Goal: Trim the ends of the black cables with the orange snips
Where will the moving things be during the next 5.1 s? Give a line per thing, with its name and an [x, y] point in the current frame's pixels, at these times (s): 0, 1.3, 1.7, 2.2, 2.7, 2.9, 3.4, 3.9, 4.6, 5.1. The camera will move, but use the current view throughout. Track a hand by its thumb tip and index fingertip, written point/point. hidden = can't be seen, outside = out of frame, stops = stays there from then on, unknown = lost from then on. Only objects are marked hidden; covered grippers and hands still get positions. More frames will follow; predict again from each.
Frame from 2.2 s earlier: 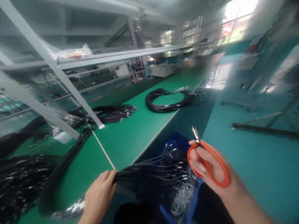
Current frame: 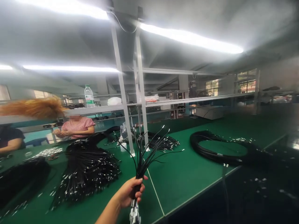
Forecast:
orange snips: hidden outside [213, 223] [195, 199] [199, 204] [206, 199] [195, 203] [192, 203] outside outside
taped bundle of black cables: [136, 208] [116, 208] [115, 208] [115, 208] [119, 207] [119, 205] [121, 209] [115, 207] [118, 209] [125, 202]
left hand: [143, 176]/[146, 177] [163, 192]/[163, 191] [168, 191]/[167, 187] [167, 184]/[165, 181] [164, 182]/[162, 179] [161, 178]/[158, 174] [167, 203]/[164, 189] [146, 197]/[140, 206] [181, 205]/[183, 207] [184, 191]/[186, 188]

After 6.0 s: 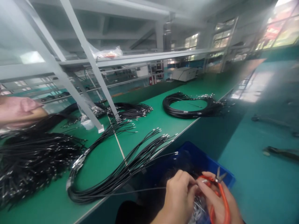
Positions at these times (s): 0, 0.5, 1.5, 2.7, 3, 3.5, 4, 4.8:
orange snips: [220, 194] [226, 200] [213, 201] [204, 194] [206, 194] [205, 203] [192, 203] [189, 207]
single black cable: [147, 189] [143, 202] [142, 215] [133, 208] [131, 220] [130, 222] [132, 222] [173, 176]
left hand: [192, 186]/[197, 190] [197, 193]/[199, 196] [192, 193]/[191, 195] [175, 184]/[181, 186] [184, 191]/[181, 196] [183, 189]/[180, 195] [183, 189]/[182, 196] [177, 182]/[178, 183]
right hand: [200, 181]/[204, 174] [201, 188]/[208, 178] [197, 188]/[199, 179] [190, 182]/[193, 177] [190, 178]/[192, 173] [188, 183]/[196, 178] [186, 189]/[184, 185] [173, 198]/[177, 198]

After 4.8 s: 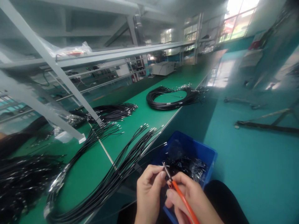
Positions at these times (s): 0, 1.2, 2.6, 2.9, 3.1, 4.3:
orange snips: [179, 193] [181, 192] [184, 175] stops
single black cable: [161, 168] [130, 204] [130, 213] [129, 218] [130, 223] [168, 174]
left hand: [165, 173]/[167, 173] [164, 170]/[166, 170] [169, 173]/[170, 178] [169, 175]/[169, 182] stops
right hand: [163, 189]/[168, 188] [166, 190]/[171, 191] [171, 170]/[178, 160] [171, 166]/[178, 159] [168, 169]/[176, 160] [168, 169]/[175, 160]

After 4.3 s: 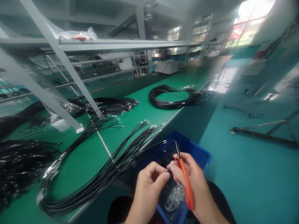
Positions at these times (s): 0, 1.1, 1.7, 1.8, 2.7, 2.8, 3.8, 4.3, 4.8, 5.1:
orange snips: [184, 174] [187, 191] [186, 189] [187, 188] [189, 192] [189, 191] [195, 178] [199, 176] [203, 175] [205, 174]
single black cable: [167, 170] [163, 166] [164, 166] [164, 165] [115, 213] [115, 213] [112, 222] hidden hidden hidden
single black cable: hidden hidden hidden hidden hidden hidden hidden hidden [122, 190] [132, 203]
left hand: [169, 172]/[166, 178] [162, 169]/[161, 174] [163, 170]/[162, 173] [162, 170]/[162, 173] [164, 171]/[163, 174] [164, 171]/[163, 174] [168, 177]/[170, 182] [142, 176]/[137, 174] [179, 170]/[183, 171] [179, 171]/[182, 177]
right hand: [169, 165]/[176, 157] [182, 189]/[175, 194] [184, 185]/[176, 198] [182, 185]/[175, 194] [185, 193]/[179, 193] [182, 189]/[177, 194] [188, 177]/[182, 170] unknown

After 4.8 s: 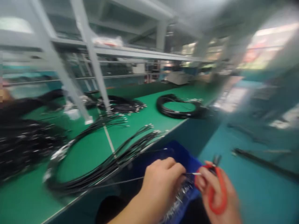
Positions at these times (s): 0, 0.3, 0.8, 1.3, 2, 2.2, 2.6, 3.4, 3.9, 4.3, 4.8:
orange snips: [204, 184] [206, 184] [197, 178] [185, 180] [184, 179] [183, 179] [186, 181] [173, 197] [175, 194] [178, 194] [178, 196]
single black cable: [126, 181] [135, 195] [134, 200] [121, 200] [117, 200] [117, 199] [118, 206] [120, 194] [126, 193] [127, 192] [129, 189]
left hand: [181, 174]/[185, 176] [180, 176]/[182, 183] [179, 179]/[179, 185] [173, 171]/[172, 176] [162, 172]/[170, 171] [161, 172]/[166, 171] [169, 178]/[166, 184] [160, 169]/[161, 170] [166, 172]/[166, 173] [165, 170]/[165, 172] [165, 171]/[167, 174]

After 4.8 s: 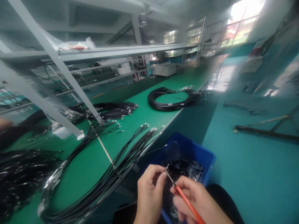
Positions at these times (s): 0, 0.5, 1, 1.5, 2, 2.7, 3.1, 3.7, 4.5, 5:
orange snips: [183, 197] [194, 183] [196, 193] [191, 195] [207, 182] [202, 187] [208, 183] [202, 176] [191, 176] [186, 179]
single black cable: [128, 204] [130, 204] [117, 223] outside outside hidden hidden hidden hidden hidden
single black cable: hidden hidden hidden hidden hidden hidden [152, 159] [128, 197] [124, 208] [118, 208]
left hand: [165, 173]/[168, 175] [170, 178]/[174, 182] [166, 176]/[165, 181] [168, 178]/[165, 181] [162, 187]/[163, 189] [119, 169]/[118, 168] [150, 152]/[152, 144] [175, 178]/[181, 181] [181, 181]/[178, 176] [168, 174]/[170, 177]
right hand: [170, 202]/[173, 197] [180, 173]/[184, 165] [183, 191]/[179, 179] [182, 190]/[177, 194] [197, 183]/[194, 174] [194, 180]/[189, 170] [196, 175]/[192, 163] [188, 166]/[191, 155] [179, 171]/[180, 160] [173, 174]/[176, 163]

